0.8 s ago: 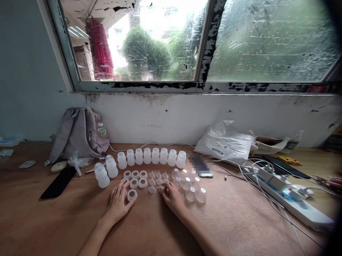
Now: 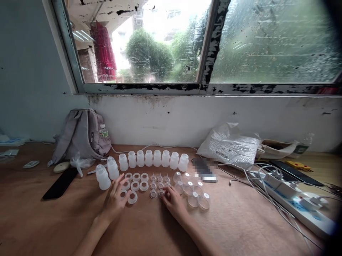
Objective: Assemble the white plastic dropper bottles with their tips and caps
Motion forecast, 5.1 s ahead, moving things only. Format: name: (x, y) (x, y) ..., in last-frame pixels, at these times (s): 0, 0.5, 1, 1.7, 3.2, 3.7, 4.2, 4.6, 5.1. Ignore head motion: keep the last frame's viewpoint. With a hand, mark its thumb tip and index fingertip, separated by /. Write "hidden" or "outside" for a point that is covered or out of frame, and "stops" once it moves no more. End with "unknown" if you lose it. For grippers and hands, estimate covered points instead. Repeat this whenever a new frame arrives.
white plastic bottle: (113, 170) (114, 171) (148, 181) (161, 214) (164, 221) (166, 226) (159, 230) (156, 232) (155, 228)
white screw collar: (111, 162) (112, 162) (138, 170) (165, 194) (168, 198) (170, 199) (169, 202) (168, 204) (166, 201)
clear silicone tip: (110, 159) (120, 162) (134, 166) (166, 187) (169, 191) (172, 194) (171, 197) (171, 199) (169, 196)
clear dome cap: (111, 159) (120, 162) (134, 166) (166, 186) (180, 195) stops
left hand: (128, 190)/(129, 178) (116, 160)/(111, 159) (142, 170)/(139, 163) (172, 208)/(169, 197) (175, 215)/(175, 203) (177, 221)/(179, 206) (168, 223)/(174, 220) (161, 221)/(172, 226) (160, 218)/(170, 220)
right hand: (163, 194)/(162, 191) (164, 194)/(162, 191) (164, 197)/(162, 183) (170, 189)/(167, 182) (172, 189)/(170, 182) (162, 196)/(162, 186) (163, 198)/(158, 188) (167, 206)/(161, 197) (164, 201)/(164, 197)

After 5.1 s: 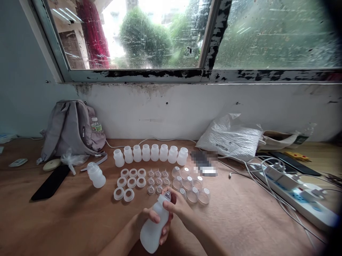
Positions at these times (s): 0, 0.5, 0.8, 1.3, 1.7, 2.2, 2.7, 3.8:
white plastic bottle: (153, 229) (151, 227) (153, 226) (151, 225) (151, 224) (152, 223) (156, 211) (155, 198)
white screw collar: (164, 201) (163, 201) (164, 202) (165, 201) (165, 201) (169, 197) (173, 202) (168, 196)
left hand: (158, 220)/(169, 220) (155, 218)/(167, 220) (159, 219)/(170, 220) (156, 217)/(168, 219) (155, 208)/(170, 217) (156, 195)/(170, 221) (157, 187)/(168, 197) (160, 198)/(160, 188)
right hand: (163, 203)/(162, 197) (171, 199)/(162, 188) (169, 190)/(171, 194) (171, 190)/(168, 191) (170, 189)/(171, 192) (174, 187)/(173, 187) (178, 184)/(172, 183) (171, 186)/(166, 182)

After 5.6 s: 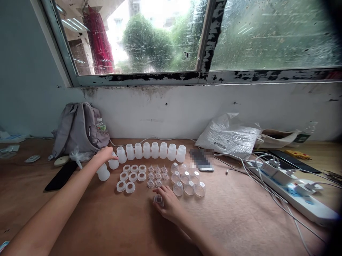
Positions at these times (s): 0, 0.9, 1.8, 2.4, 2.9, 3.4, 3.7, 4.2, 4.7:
white plastic bottle: (103, 173) (103, 173) (103, 173) (103, 173) (103, 173) (103, 173) (103, 173) (101, 168) (136, 182)
white screw collar: (159, 201) (154, 193) (143, 193) (138, 187) (138, 187) (139, 185) stops
white screw collar: (99, 164) (99, 164) (99, 164) (99, 164) (99, 164) (99, 164) (99, 164) (98, 162) (141, 172)
clear silicone tip: (159, 198) (159, 193) (162, 188) (166, 183) stops
clear silicone tip: (97, 160) (97, 160) (97, 160) (97, 160) (97, 160) (97, 160) (97, 160) (96, 160) (144, 168)
clear dome cap: (98, 161) (98, 161) (98, 161) (98, 161) (98, 161) (98, 161) (98, 161) (96, 160) (144, 169)
left hand: (119, 157)/(112, 154) (153, 203)/(158, 183) (144, 200)/(148, 188) (140, 193)/(140, 184) (141, 191)/(141, 176) (142, 185)/(143, 176) (142, 184)/(143, 173) (110, 165)/(90, 161) (138, 186)/(135, 174)
right hand: (156, 204)/(153, 194) (159, 196)/(159, 194) (162, 195)/(158, 188) (167, 183)/(165, 181) (165, 183)/(165, 182) (162, 183)/(159, 184) (160, 196)/(154, 197) (163, 192)/(159, 192) (166, 185)/(164, 176)

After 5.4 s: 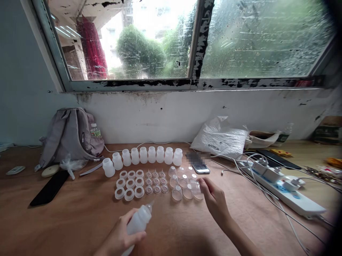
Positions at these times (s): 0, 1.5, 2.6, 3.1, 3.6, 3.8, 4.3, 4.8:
white plastic bottle: (134, 229) (159, 218) (149, 234) (119, 195) (99, 178) stops
white screw collar: (145, 213) (166, 202) (158, 205) (160, 200) (159, 208) (158, 208) (157, 207) (151, 212)
clear silicone tip: (150, 206) (169, 198) (160, 196) (162, 194) (161, 204) (161, 204) (159, 204) (155, 210)
left hand: (145, 234)/(146, 220) (168, 225)/(165, 209) (159, 231)/(159, 219) (122, 193)/(126, 186) (105, 178)/(95, 172) (105, 176)/(95, 172) (119, 186)/(113, 174) (155, 218)/(155, 206)
right hand: (198, 181)/(196, 188) (158, 197)/(165, 202) (159, 190)/(165, 195) (162, 192)/(162, 195) (160, 202)/(158, 205) (159, 206)/(158, 204) (158, 205)/(158, 203) (157, 209)/(154, 210)

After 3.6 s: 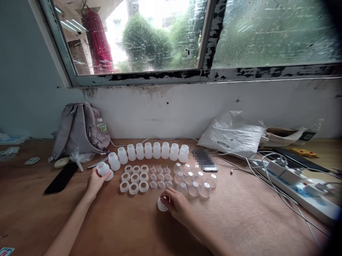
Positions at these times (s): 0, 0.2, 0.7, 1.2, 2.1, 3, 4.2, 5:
white screw collar: (143, 186) (143, 186) (143, 186) (143, 186) (143, 186) (143, 185) (146, 194) (157, 200)
white screw collar: (162, 204) (162, 204) (161, 203) (155, 207) (115, 178) stops
clear silicone tip: (165, 201) (165, 201) (163, 200) (159, 206) (155, 196) (154, 194) (155, 196) (165, 206)
left hand: (111, 172)/(102, 166) (110, 170)/(102, 165) (123, 181)/(118, 169) (159, 213)/(159, 202) (116, 179)/(116, 174) (144, 187)/(147, 187) (146, 197)/(147, 196) (158, 208)/(160, 195)
right hand: (164, 199)/(162, 201) (163, 202)/(162, 200) (162, 201)/(162, 199) (161, 205)/(158, 206) (160, 198)/(156, 194) (161, 195)/(159, 198) (158, 197)/(157, 194) (171, 209)/(168, 206)

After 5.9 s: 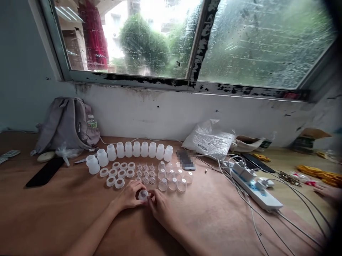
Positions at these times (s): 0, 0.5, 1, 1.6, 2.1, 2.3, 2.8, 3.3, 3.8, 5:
left hand: (147, 203)/(146, 192) (146, 199)/(147, 189) (147, 200)/(147, 193) (143, 197)/(142, 201) (142, 197)/(140, 200) (143, 197)/(138, 201) (140, 190)/(136, 203) (141, 190)/(136, 202) (137, 186)/(141, 186) (139, 188)/(141, 187)
right hand: (150, 198)/(148, 195) (147, 190)/(146, 193) (150, 190)/(150, 193) (150, 189)/(150, 194) (146, 190)/(149, 198) stops

